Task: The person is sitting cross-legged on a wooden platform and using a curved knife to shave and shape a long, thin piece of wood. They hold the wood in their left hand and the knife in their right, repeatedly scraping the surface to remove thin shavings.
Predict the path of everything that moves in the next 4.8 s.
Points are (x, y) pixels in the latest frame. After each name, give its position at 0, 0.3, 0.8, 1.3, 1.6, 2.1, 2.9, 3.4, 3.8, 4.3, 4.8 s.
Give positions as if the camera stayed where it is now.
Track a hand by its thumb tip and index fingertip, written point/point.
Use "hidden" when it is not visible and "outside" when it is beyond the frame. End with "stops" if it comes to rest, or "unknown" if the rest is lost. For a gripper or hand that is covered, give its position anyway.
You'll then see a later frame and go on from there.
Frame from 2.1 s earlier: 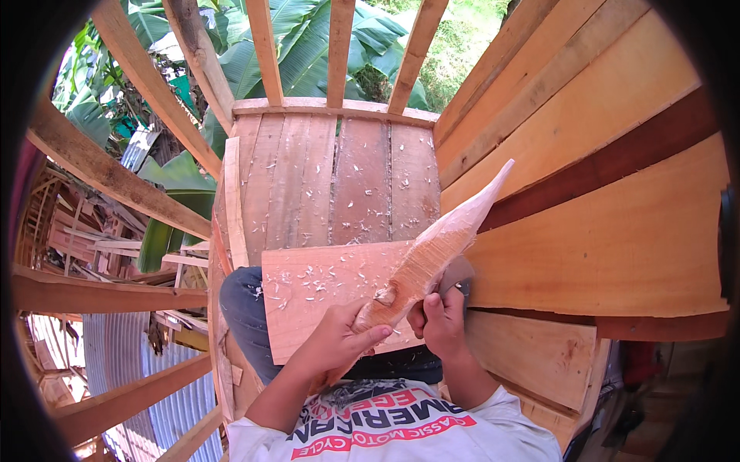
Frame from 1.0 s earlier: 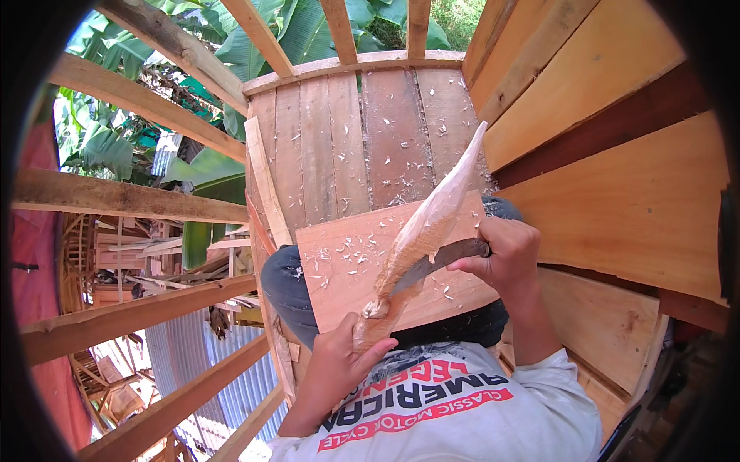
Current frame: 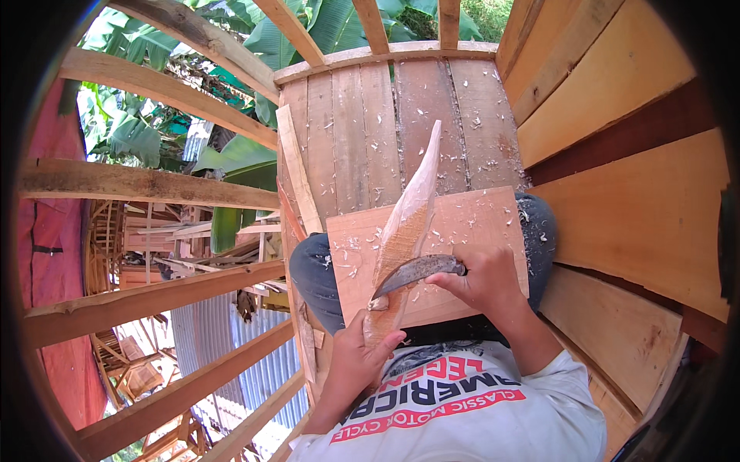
long pointed carved wood piece: (405, 236) (464, 283) (408, 240) (397, 243) (444, 274) (437, 250) (442, 254) (450, 283) (438, 291) (434, 287) (450, 305)
curved knife with wooden handle: (430, 264) (555, 149) (446, 249) (455, 263) (512, 169) (459, 254) (457, 265) (515, 215) (474, 247) (459, 279) (568, 183)
left hand: (403, 334)/(384, 318) (430, 367)/(413, 341) (405, 343)/(395, 319) (401, 340)/(393, 312) (422, 366)/(415, 334) (413, 342)/(409, 318) (426, 331)/(412, 329) (419, 361)/(418, 350) (412, 369)/(420, 353) (410, 364)/(411, 350) (412, 374)/(416, 357)
right hand: (426, 279)/(464, 268) (540, 165)/(550, 192) (442, 264)/(475, 255) (449, 279)/(480, 265) (505, 186)/(528, 206) (451, 265)/(456, 254) (449, 278)/(474, 271) (504, 230)/(520, 241) (470, 257)/(495, 257) (455, 294)/(480, 287) (559, 196)/(561, 220)

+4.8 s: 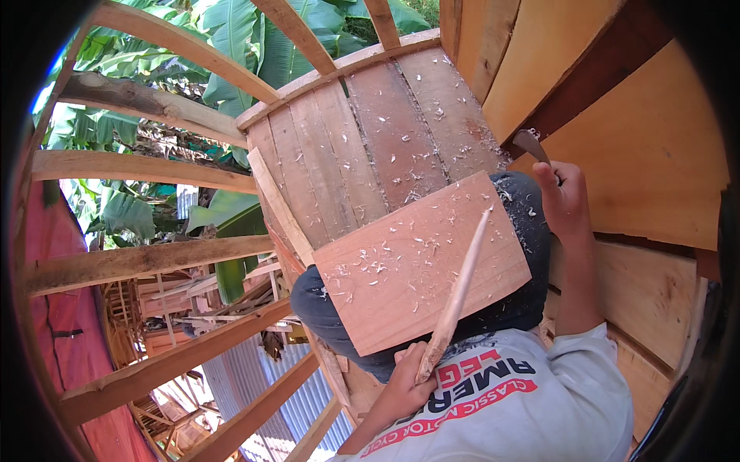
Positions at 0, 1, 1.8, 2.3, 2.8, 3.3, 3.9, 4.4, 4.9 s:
long pointed carved wood piece: (453, 305) (409, 293) (422, 284) (424, 289) (403, 292) (459, 312) (409, 286) (413, 284) (410, 266)
curved knife with wooden handle: (535, 150) (471, 221) (460, 256) (461, 252) (469, 216) (522, 145) (455, 256) (452, 267) (445, 278)
left hand: (431, 381)/(431, 364) (415, 377)/(415, 360) (419, 380)/(422, 361) (419, 382)/(424, 362) (403, 383)/(410, 363) (434, 392)/(432, 377) (424, 354)/(397, 339) (418, 347)/(392, 344) (413, 337)/(389, 331)
right hand: (527, 169)/(541, 190) (469, 237)/(496, 231) (452, 278)/(495, 238) (454, 273)/(501, 230) (462, 236)/(489, 222) (511, 166)/(524, 187) (452, 275)/(483, 253) (449, 287)/(484, 265) (443, 298)/(480, 271)

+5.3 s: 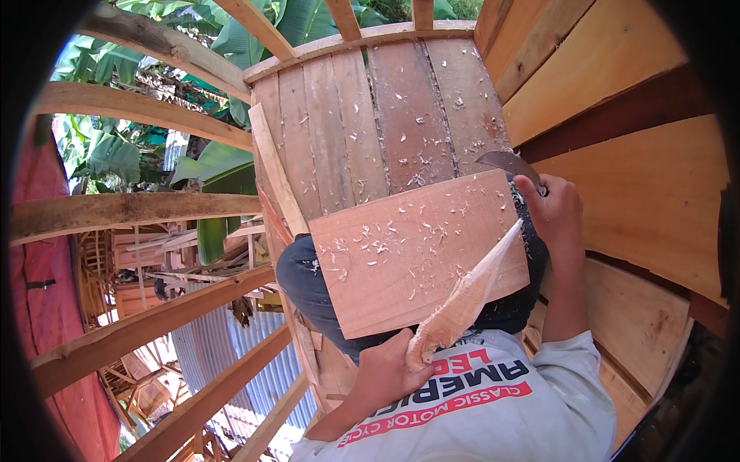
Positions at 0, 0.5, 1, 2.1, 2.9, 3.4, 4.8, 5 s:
long pointed carved wood piece: (462, 305) (410, 252) (401, 259) (426, 289) (448, 312) (414, 299) (346, 239) (378, 220)
curved knife with wooden handle: (516, 165) (445, 256) (473, 229) (480, 211) (526, 159) (461, 243) (449, 250) (445, 250)
left hand: (432, 360)/(413, 345) (405, 324)/(379, 315) (400, 326)/(376, 315) (416, 363)/(405, 336) (419, 373)/(414, 345) (406, 375)/(401, 346) (376, 329)/(361, 293) (394, 313)/(375, 277)
right hand: (508, 186)/(533, 201) (443, 273)/(486, 257) (469, 243)/(503, 241) (477, 225)/(506, 224) (521, 170)/(536, 200) (457, 259)/(491, 246) (455, 261)/(475, 257) (458, 266)/(475, 254)

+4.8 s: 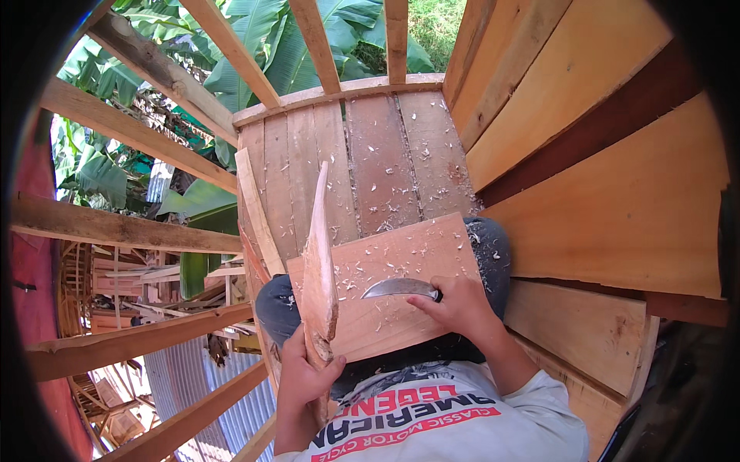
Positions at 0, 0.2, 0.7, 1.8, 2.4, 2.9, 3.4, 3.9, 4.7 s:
long pointed carved wood piece: (318, 277) (345, 260) (297, 251) (272, 292) (321, 241) (336, 238) (386, 278) (365, 284) (404, 315)
curved knife with wooden handle: (410, 286) (407, 287) (434, 348) (407, 285) (419, 275) (452, 241) (442, 217) (407, 248) (471, 171)
left hand: (345, 357)/(332, 326) (361, 341)/(343, 310) (334, 329)/(309, 293) (320, 351)/(290, 319) (348, 321)/(319, 290) (350, 320)/(326, 289) (367, 346)/(344, 320) (351, 351)/(329, 331) (362, 376)/(344, 356)
right hand: (416, 296)/(436, 292) (420, 300)/(436, 289) outside (414, 313)/(427, 298) (435, 301)/(448, 272) (466, 274)/(477, 262) (452, 236)/(478, 239) (422, 269)/(443, 267) (480, 199)/(499, 220)

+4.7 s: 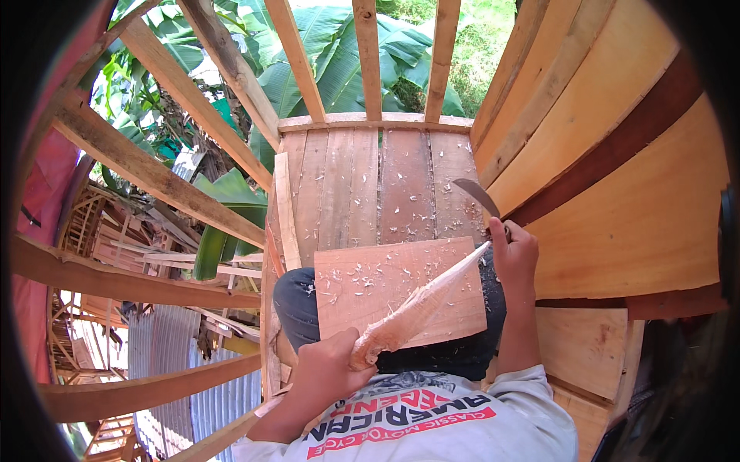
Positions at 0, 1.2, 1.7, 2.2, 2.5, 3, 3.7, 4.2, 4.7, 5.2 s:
long pointed carved wood piece: (414, 310) (385, 289) (391, 279) (408, 310) (371, 277) (387, 287) (386, 292) (389, 315) (384, 299) (382, 306)
curved knife with wooden handle: (484, 201) (426, 276) (434, 273) (499, 192) (409, 288) (448, 230) (437, 237) (502, 189) (416, 261) (413, 282)
left hand: (367, 362)/(353, 340) (356, 355)/(338, 336) (362, 348)/(342, 322) (361, 363)/(351, 334) (358, 343)/(352, 311) (368, 349)/(361, 319) (369, 351)/(360, 322) (373, 371)/(367, 342) (371, 364)/(373, 331) (374, 366)/(370, 339)
right hand: (489, 221)/(503, 242) (431, 283)/(461, 284) (444, 276)/(468, 282) (497, 211)/(503, 237) (421, 296)/(449, 294) (454, 236)/(482, 247) (442, 242)/(468, 248) (501, 196)/(511, 224) (423, 265)/(448, 271) (426, 280)/(449, 282)

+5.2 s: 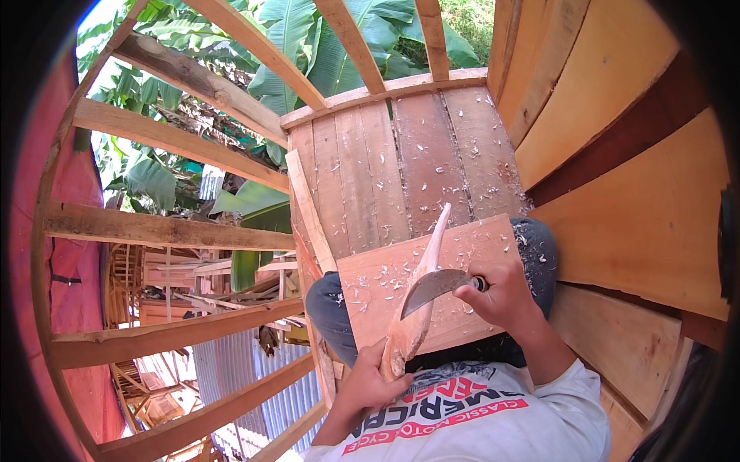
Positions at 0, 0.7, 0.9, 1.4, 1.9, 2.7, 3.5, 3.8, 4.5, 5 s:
long pointed carved wood piece: (414, 310) (404, 272) (409, 272) (410, 275) (409, 280) (409, 278) (360, 298) (326, 277) (326, 294) (322, 289)
curved knife with wooden handle: (444, 281) (429, 282) (438, 282) (443, 282) (437, 299) (437, 293) (521, 196) (512, 217) (508, 237) (524, 232)
rectangular wooden board: (431, 286) (431, 286) (431, 286) (431, 286) (431, 286) (431, 286) (431, 286) (431, 291) (426, 303) (428, 301)
left hand: (410, 376)/(405, 346) (410, 341)/(388, 323) (407, 343)/(387, 327) (404, 349)/(382, 336) (402, 346)/(379, 336) (404, 354)/(384, 338) (378, 360)/(363, 338) (353, 331)/(335, 314) (354, 346)/(338, 330) (352, 340)/(341, 328)
right hand: (453, 286)/(483, 278) (440, 297)/(469, 289) (445, 296)/(476, 285) (446, 291)/(485, 275) (439, 311)/(479, 298) (437, 305)/(479, 292) (517, 210)/(539, 233) (505, 243)/(522, 252) (503, 261)/(519, 266) (512, 255)/(519, 260)

